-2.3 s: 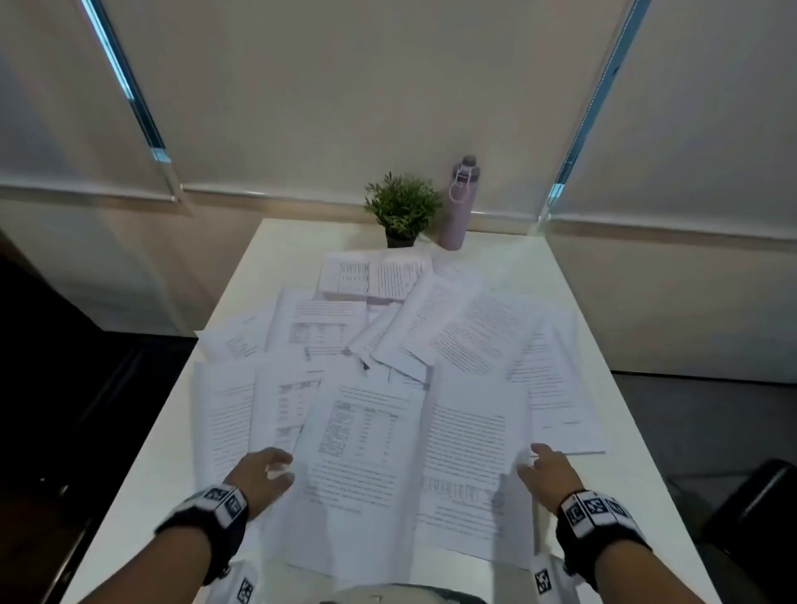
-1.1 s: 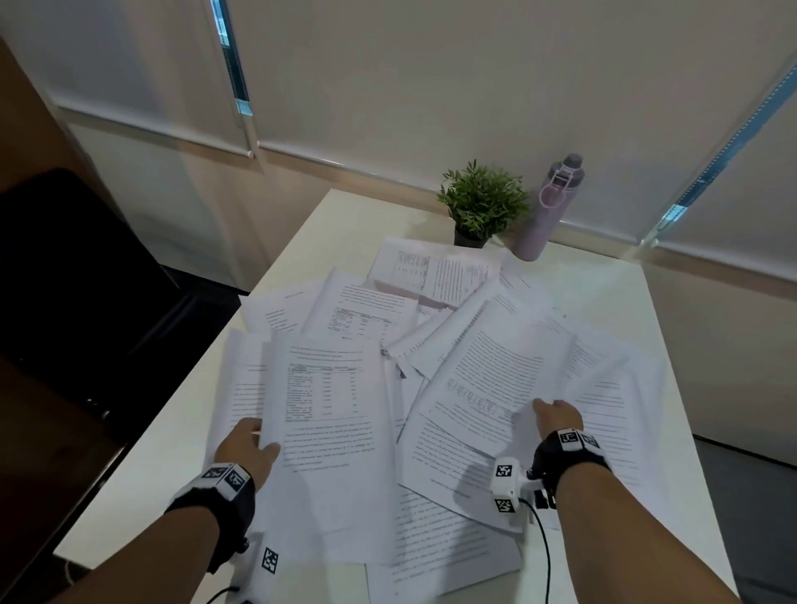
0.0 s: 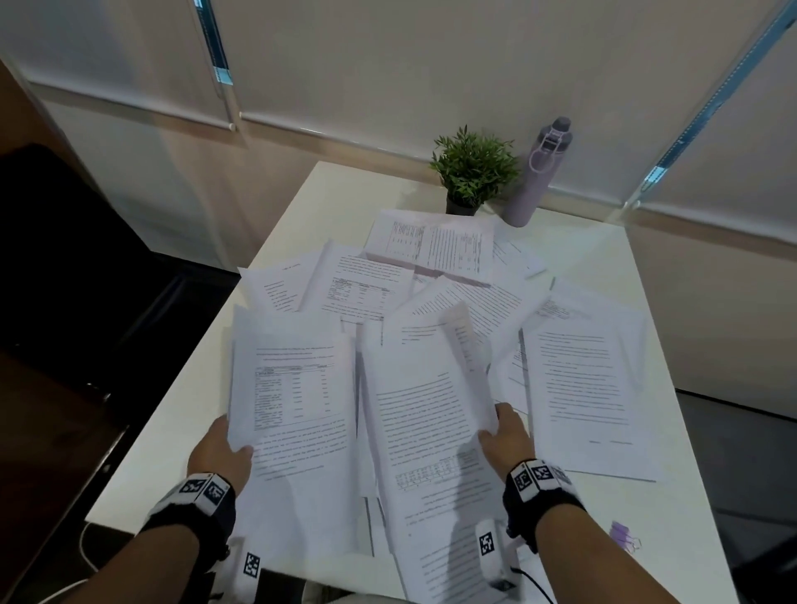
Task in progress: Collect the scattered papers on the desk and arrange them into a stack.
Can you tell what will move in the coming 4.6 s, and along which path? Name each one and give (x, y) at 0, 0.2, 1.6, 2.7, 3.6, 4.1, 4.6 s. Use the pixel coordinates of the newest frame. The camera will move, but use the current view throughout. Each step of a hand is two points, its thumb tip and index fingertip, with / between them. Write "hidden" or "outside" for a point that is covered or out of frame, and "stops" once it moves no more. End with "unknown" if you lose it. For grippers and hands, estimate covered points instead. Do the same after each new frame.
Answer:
stack of printed papers: (436, 455) (447, 457) (415, 544) (398, 452) (448, 299) (434, 373) (427, 366)
printed sheets with a large table: (293, 430) (277, 418) (358, 426) hidden hidden hidden hidden
left hand: (246, 448)/(226, 416) (208, 434)/(202, 421) (319, 444)/(299, 397) (332, 425)/(321, 411) (373, 357)/(366, 335) (388, 336)/(372, 310) (379, 383)/(364, 326)
right hand: (485, 432)/(488, 416) (506, 432)/(502, 414) (507, 418)/(519, 389) (475, 423)/(468, 419) (493, 375)/(514, 334) (507, 359)/(541, 289) (495, 399)/(513, 326)

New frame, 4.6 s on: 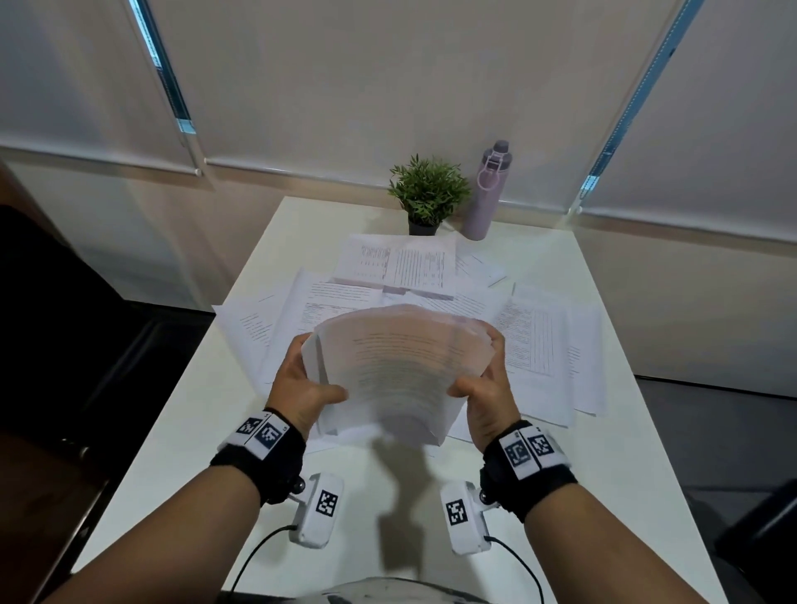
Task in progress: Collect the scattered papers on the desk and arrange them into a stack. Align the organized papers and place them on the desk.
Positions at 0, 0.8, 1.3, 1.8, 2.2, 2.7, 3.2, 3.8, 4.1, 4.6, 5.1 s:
stack of printed papers: (396, 371) (398, 370) (389, 372) (406, 380) (393, 385) (368, 384) (361, 384) (368, 392) (373, 383) (343, 354) (350, 377)
left hand: (353, 392)/(335, 341) (355, 347)/(335, 336) (307, 308)/(307, 306) (307, 389)/(320, 343) (342, 387)/(344, 373) (312, 363)/(309, 362) (303, 367)/(309, 369) (301, 378)/(298, 372) (325, 379)/(319, 371) (297, 385)/(294, 369) (305, 392)/(295, 374)
right hand: (458, 392)/(467, 325) (436, 392)/(437, 345) (429, 367)/(426, 351) (437, 358)/(432, 349) (434, 353)/(430, 334) (439, 363)/(422, 351) (417, 376)/(408, 361) (432, 352)/(427, 340) (437, 377)/(429, 371) (482, 378)/(480, 370) (490, 398)/(498, 370)

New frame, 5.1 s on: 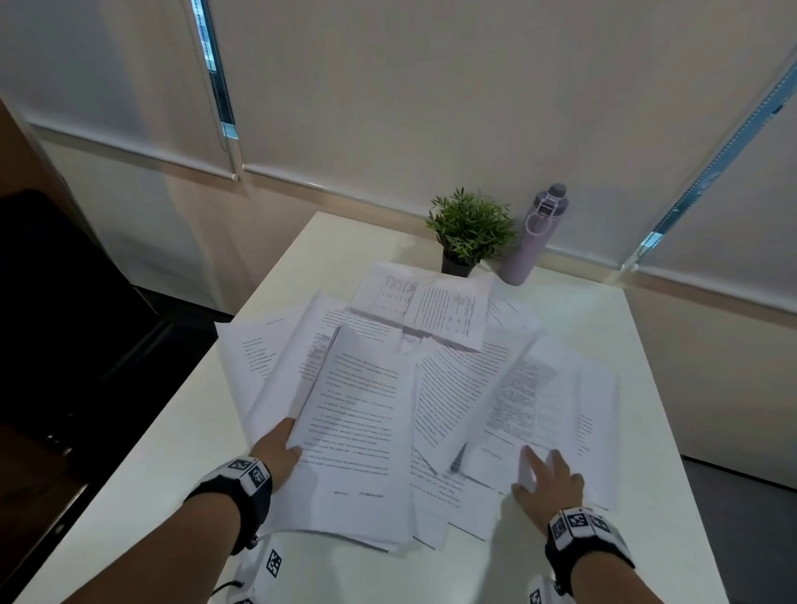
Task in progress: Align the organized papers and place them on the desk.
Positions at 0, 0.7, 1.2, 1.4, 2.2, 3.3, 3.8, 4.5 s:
stack of printed papers: (352, 436) (261, 509) (385, 425) (461, 439) (632, 486) stops
sheaf of printed papers: (311, 339) (311, 339) (311, 339) (311, 339) (311, 339) (262, 424) (228, 450) (202, 472)
printed sheets with dense text: hidden hidden hidden hidden (390, 438) (440, 481) (451, 475) (363, 489)
left hand: (300, 443)/(293, 418) (184, 548)/(193, 515) (326, 462)/(325, 427) (412, 450)/(404, 422) (351, 478)/(344, 437) (197, 477)/(201, 448) (140, 491)/(133, 496) (111, 520)/(68, 485)
right hand: (513, 482)/(525, 447) (439, 548)/(447, 499) (464, 469)/(472, 443) (529, 488)/(518, 477) (665, 514)/(673, 483) (495, 505)/(510, 476) (509, 499)/(510, 513) (425, 506)/(423, 510)

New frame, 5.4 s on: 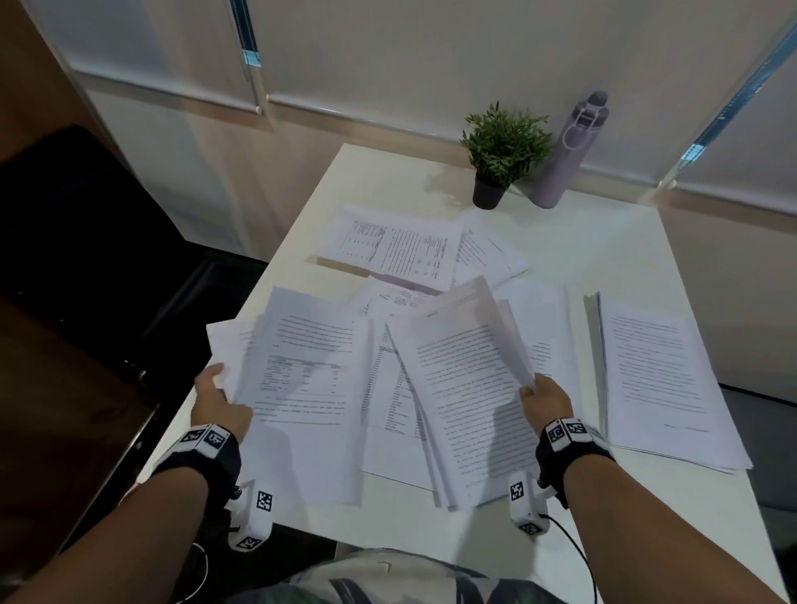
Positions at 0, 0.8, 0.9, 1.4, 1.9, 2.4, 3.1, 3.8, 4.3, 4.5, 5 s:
sheaf of printed papers: (303, 392) (306, 297) (305, 269) (358, 323) (393, 391) (360, 367) (321, 350) (362, 381) (335, 375) (333, 379) (321, 400)
printed sheets with dense text: (467, 392) (414, 403) (423, 408) (442, 397) (467, 391) hidden hidden hidden hidden hidden hidden
printed sheets with a small table: hidden hidden hidden hidden hidden hidden hidden hidden (490, 375) (483, 379) (489, 250)
left hand: (243, 412)/(224, 371) (240, 322)/(248, 291) (233, 293)/(240, 265) (323, 329)/(322, 327) (361, 384)/(337, 363) (310, 365)/(312, 346) (271, 360)/(268, 341) (305, 343)/(305, 351) (292, 341)/(291, 331) (280, 347)/(284, 350) (278, 367)/(269, 366)
right hand: (528, 387)/(523, 389) (473, 405)/(478, 414) (481, 408)/(484, 415) (490, 399)/(483, 394) (486, 386)/(478, 394) (456, 334)/(449, 326) (423, 363)/(411, 338) (430, 406)/(437, 414) (554, 377)/(558, 380) (545, 394)/(548, 392) (576, 266)/(566, 257)

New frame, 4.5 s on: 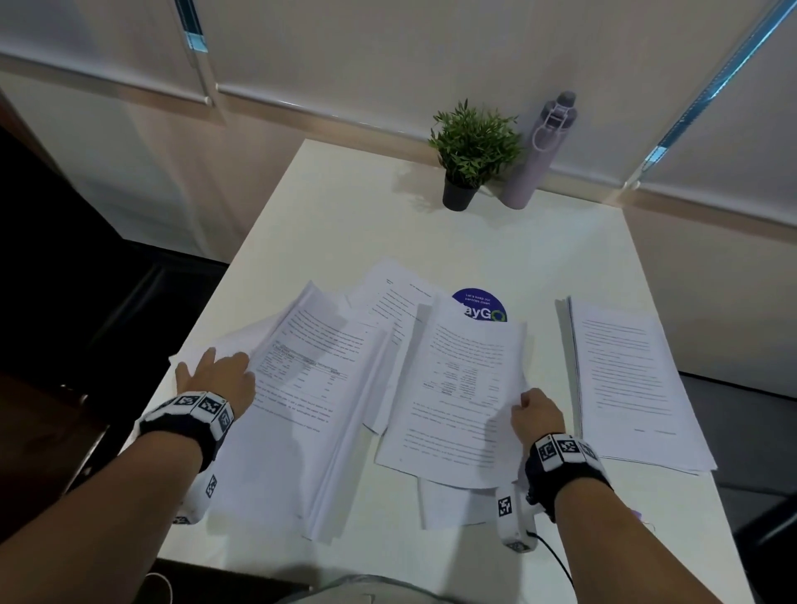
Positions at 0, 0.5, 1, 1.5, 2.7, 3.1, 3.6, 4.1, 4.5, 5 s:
sheaf of printed papers: (299, 405) (286, 429) (293, 463) (295, 475) (293, 401) (292, 401) (279, 397) (326, 422) (335, 417) (369, 300)
printed sheets with a small table: (458, 392) (463, 266) (379, 335) (372, 346) (385, 394) (397, 394) (395, 397) (398, 423) hidden hidden
left hand: (238, 373)/(243, 374) (236, 395)/(226, 394) (247, 436)/(233, 401) (256, 440)/(252, 413) (250, 376)/(251, 378) (231, 376)/(228, 381) (211, 383)/(222, 386) (247, 404)/(245, 399) (280, 410)/(258, 389) (292, 348)/(296, 317)
right hand: (521, 407)/(524, 404) (553, 284)/(542, 273) (443, 333)/(439, 325) (431, 350)/(425, 333) (445, 381)/(443, 382) (437, 392)/(426, 367) (447, 385)/(433, 353) (418, 392)/(419, 367) (392, 424)/(406, 384) (438, 348)/(434, 309)

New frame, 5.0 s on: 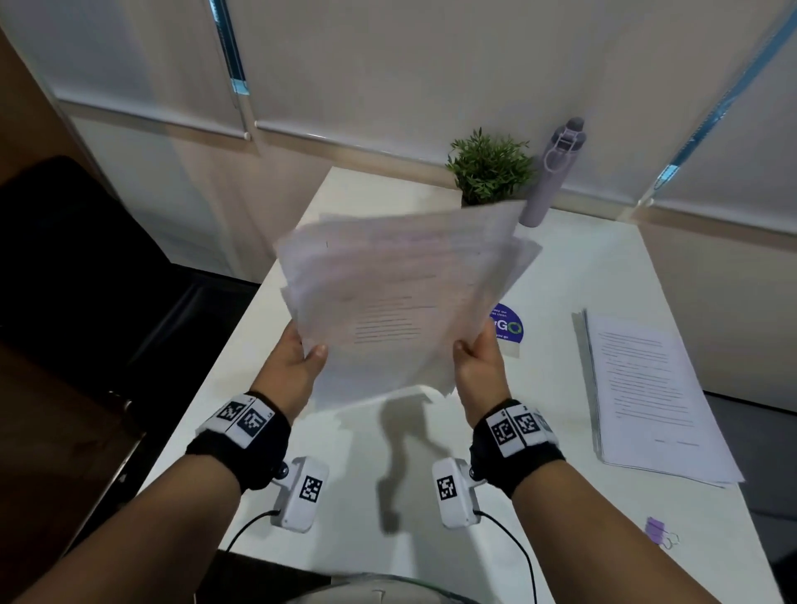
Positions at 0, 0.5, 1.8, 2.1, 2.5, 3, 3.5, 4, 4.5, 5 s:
stack of printed papers: (653, 396) (653, 396) (653, 396) (653, 396) (653, 396) (648, 391) (628, 389) (436, 500) hidden hidden
sheaf of printed papers: (392, 305) (403, 333) (404, 332) (401, 336) (432, 353) (486, 369) (472, 371) (422, 400) (390, 419) (397, 314)
left hand: (323, 349)/(327, 321) (349, 308)/(350, 299) (377, 307)/(348, 288) (363, 349)/(352, 331) (391, 347)/(381, 324) (440, 372)/(435, 347) (431, 375)/(425, 350) (380, 404)/(369, 383) (327, 410)/(317, 390) (336, 343)/(336, 310)
right hand: (456, 350)/(451, 313) (487, 310)/(499, 245) (450, 342)/(447, 302) (444, 339)/(439, 315) (484, 368)/(480, 347) (667, 406)/(683, 393) (656, 436)/(687, 432) (494, 440)/(496, 411) (446, 411)/(447, 423) (465, 363)/(459, 342)

